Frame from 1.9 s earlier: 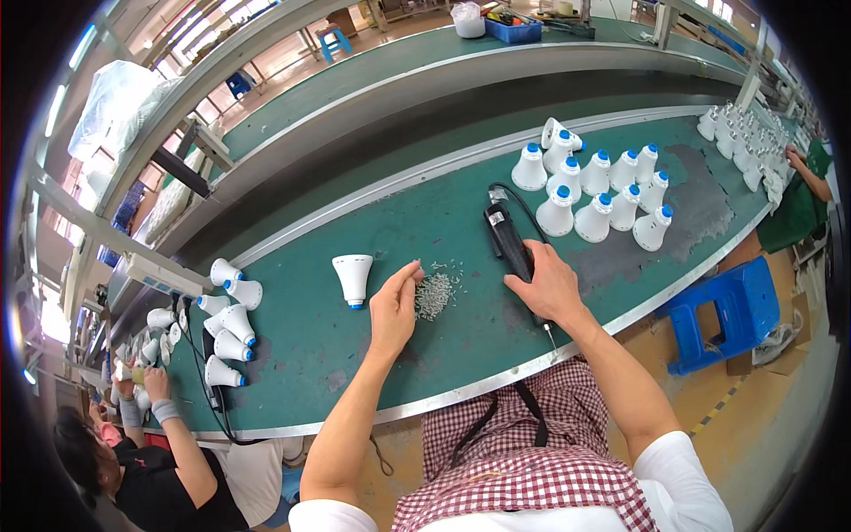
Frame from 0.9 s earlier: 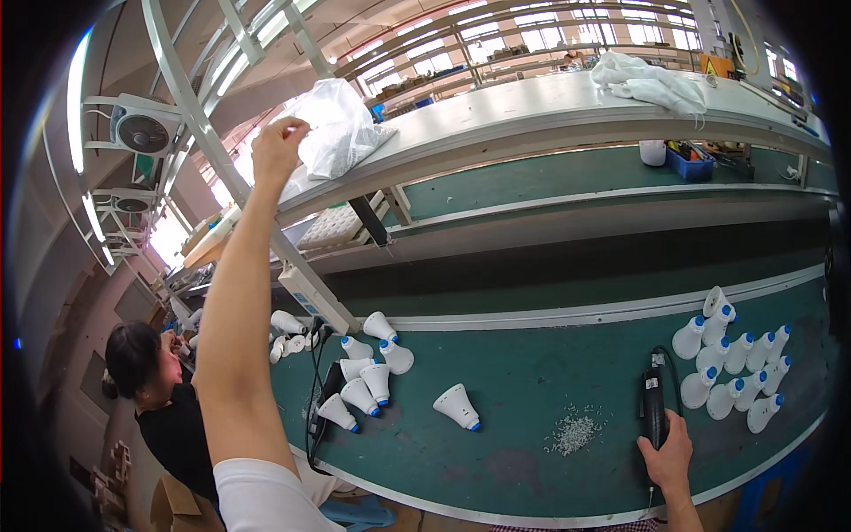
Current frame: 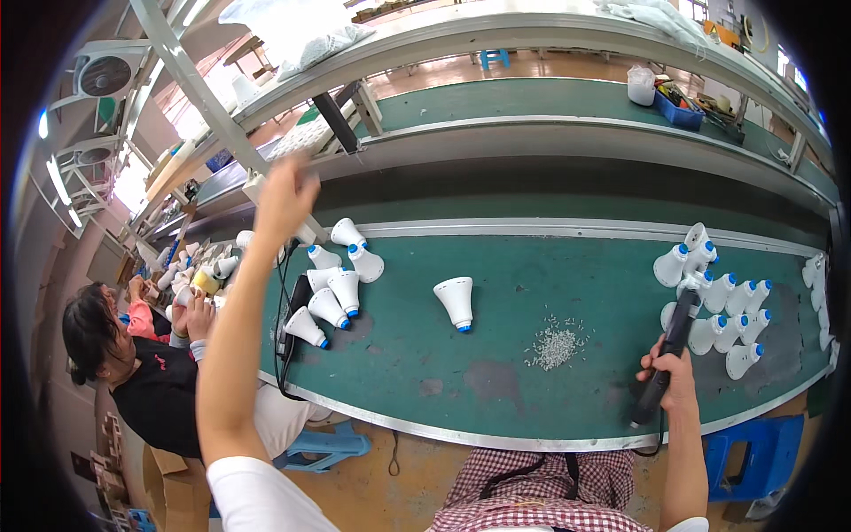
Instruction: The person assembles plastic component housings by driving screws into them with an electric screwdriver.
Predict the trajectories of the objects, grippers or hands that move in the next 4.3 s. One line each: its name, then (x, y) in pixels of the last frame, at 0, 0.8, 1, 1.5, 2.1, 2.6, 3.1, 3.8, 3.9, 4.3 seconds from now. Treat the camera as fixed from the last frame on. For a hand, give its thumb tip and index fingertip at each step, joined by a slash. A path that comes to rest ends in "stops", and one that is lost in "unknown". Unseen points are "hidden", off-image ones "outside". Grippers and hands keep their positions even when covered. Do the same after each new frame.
black electric screwdriver: (669, 354) (724, 354) (723, 365) (731, 376) (663, 293) (655, 277) (675, 300) (680, 307) (680, 308) hidden
white bulb housing with blue tip: (455, 302) (512, 327) (524, 333) (586, 335) (539, 319) (541, 307) (561, 313) (568, 314) stops
left hand: (314, 180)/(304, 155) (485, 318)/(461, 272) (467, 312)/(459, 268) (570, 339)/(572, 314) (545, 338)/(535, 310) (549, 344)/(540, 319) (561, 350)/(541, 298) stops
right hand: (650, 364)/(652, 343) (700, 364)/(716, 327) (702, 367)/(714, 340) (721, 375)/(742, 328) (638, 281)/(663, 259) (631, 268)/(652, 248) (663, 284)/(683, 259) (666, 299)/(684, 268) (665, 300)/(683, 270) unknown

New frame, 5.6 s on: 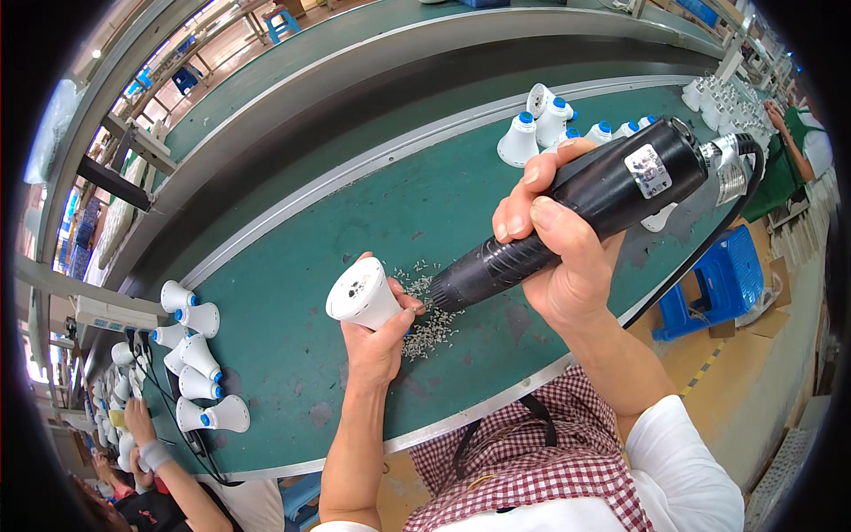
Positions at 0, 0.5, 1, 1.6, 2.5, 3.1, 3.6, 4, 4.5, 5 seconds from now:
black electric screwdriver: (574, 213) (604, 223) (597, 195) (596, 202) (590, 167) (487, 277) (514, 266) (564, 197) (557, 178) (569, 191)
white bulb housing with blue tip: (364, 297) (381, 302) (413, 313) (418, 313) (404, 308) (429, 311) (407, 302) (366, 290) (395, 301) (421, 306)
left hand: (412, 313)/(370, 257) (425, 316)/(387, 272) (445, 325)/(411, 280) (447, 324)/(414, 279) (448, 326)/(401, 271) (407, 295)/(416, 264) (388, 279)/(402, 262) (355, 281)/(354, 263) (395, 295)/(377, 258) (421, 298)/(411, 274)
right hand: (546, 215)/(555, 149) (609, 209)/(632, 151) (561, 199)/(574, 134) (530, 220)/(548, 147) (566, 141)/(570, 107) (451, 310)/(460, 264) (467, 286)/(481, 252) (518, 195)/(530, 160) (529, 161)/(538, 136) (560, 158)/(561, 120)

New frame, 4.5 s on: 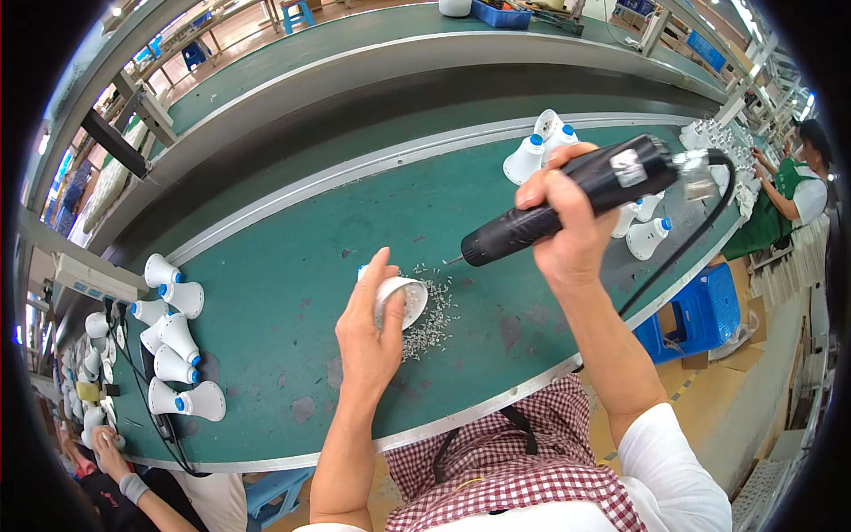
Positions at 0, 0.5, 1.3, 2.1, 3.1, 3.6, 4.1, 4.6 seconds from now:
black electric screwdriver: (572, 197) (591, 207) (601, 208) (612, 226) (543, 243) (599, 177) (548, 202) (559, 203)
white bulb housing with blue tip: (396, 299) (422, 306) (429, 311) (423, 312) (426, 314) (414, 280) (375, 276) (369, 276)
left hand: (397, 293)/(382, 254) (423, 299)/(415, 274) (425, 297)/(422, 277) (418, 292)/(422, 278) (417, 291)/(427, 281) (436, 319)/(409, 262) (419, 302)/(399, 273) (415, 289)/(394, 274)
right hand: (549, 178)/(559, 157) (589, 178)/(590, 146) (594, 180)/(602, 138) (574, 219)/(593, 162) (430, 284)/(431, 229) (603, 139)/(606, 106) (517, 188)/(535, 164) (529, 187)/(545, 162)

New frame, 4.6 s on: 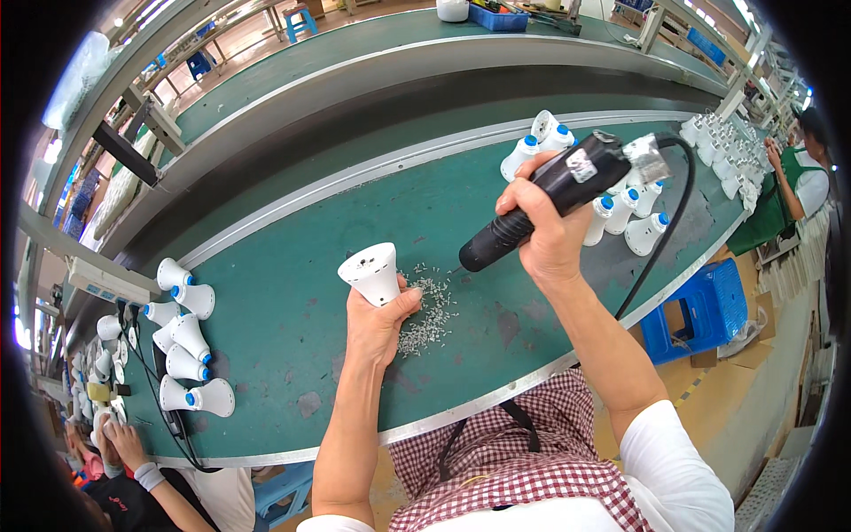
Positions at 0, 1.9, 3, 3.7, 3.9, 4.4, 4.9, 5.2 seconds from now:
black electric screwdriver: (548, 199) hidden (593, 216) (575, 204) (565, 184) (502, 147) (640, 256) (669, 282)
white bulb housing with blue tip: (371, 275) (379, 279) (416, 295) (439, 318) (443, 326) (445, 332) (464, 220) (489, 211)
left hand: (415, 287)/(395, 273) (430, 303)/(414, 283) (446, 312)/(416, 271) (456, 342)/(445, 290) (457, 351)/(447, 297) (460, 368)/(454, 316) (461, 252)/(443, 206) (518, 199)/(518, 179)

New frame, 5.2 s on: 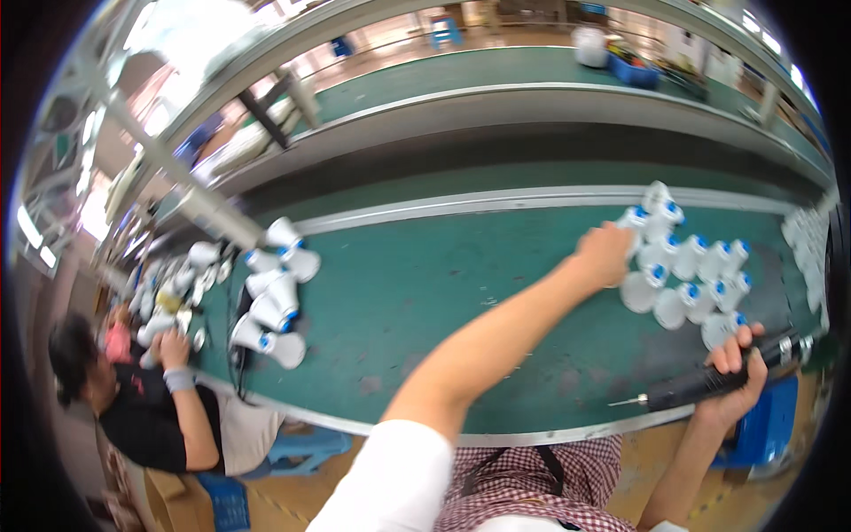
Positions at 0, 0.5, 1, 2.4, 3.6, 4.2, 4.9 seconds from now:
black electric screwdriver: (718, 376) (689, 340) (622, 282) (592, 259) (632, 268) (620, 267) (587, 242)
white bulb housing with blue tip: (577, 269) (613, 265) hidden hidden hidden hidden hidden
white bulb housing with blue tip: (283, 348) (290, 340) (295, 334) (443, 296) (465, 308) (472, 314) (445, 287)
left hand: (609, 262)/(615, 242) (302, 339)/(300, 307) (301, 353)/(294, 334) (483, 316)/(472, 300) (487, 322)/(471, 293) (486, 320)/(473, 294) (483, 305)/(459, 282)
right hand: (752, 353)/(754, 321) (727, 307)/(726, 277) (611, 257)/(631, 232) (579, 237)/(596, 211) (620, 248)/(641, 206) (563, 263)/(584, 224) (557, 226)/(577, 202)

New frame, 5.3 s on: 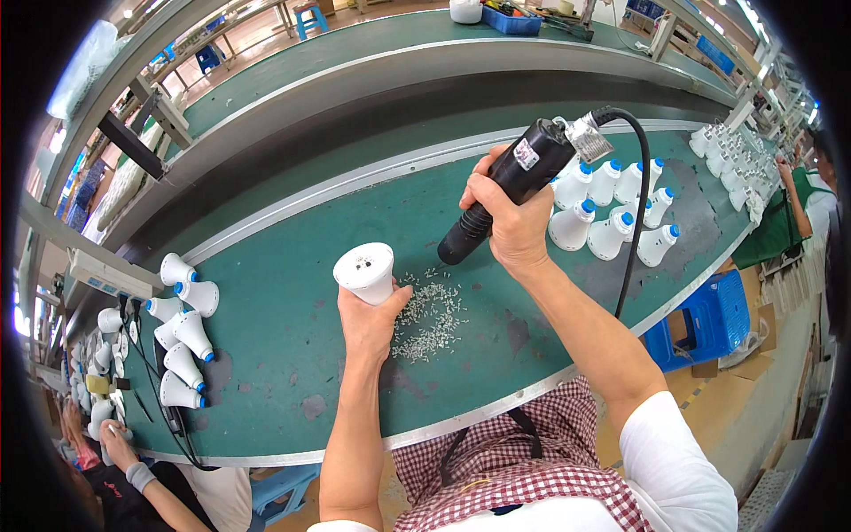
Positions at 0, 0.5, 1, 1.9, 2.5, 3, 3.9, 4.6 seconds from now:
black electric screwdriver: (508, 190) (538, 199) (542, 204) (582, 178) (569, 179) (541, 159) (498, 193) (531, 200)
white bulb housing with blue tip: (366, 273) (381, 275) (380, 278) (417, 291) (424, 297) (427, 307) (366, 276) (386, 276)
left hand: (407, 290)/(382, 267) (424, 294)/(406, 275) (422, 296)/(408, 279) (444, 310)/(414, 268) (438, 308)/(419, 272) (447, 322)/(426, 281) (410, 289)/(375, 267) (419, 291)/(382, 250)
right hand: (472, 178)/(488, 154) (509, 180)/(521, 149) (509, 189)/(522, 155) (564, 152)/(576, 112) (532, 161)/(546, 118) (477, 180)/(482, 135) (467, 181)/(481, 159) (497, 184)/(509, 156)

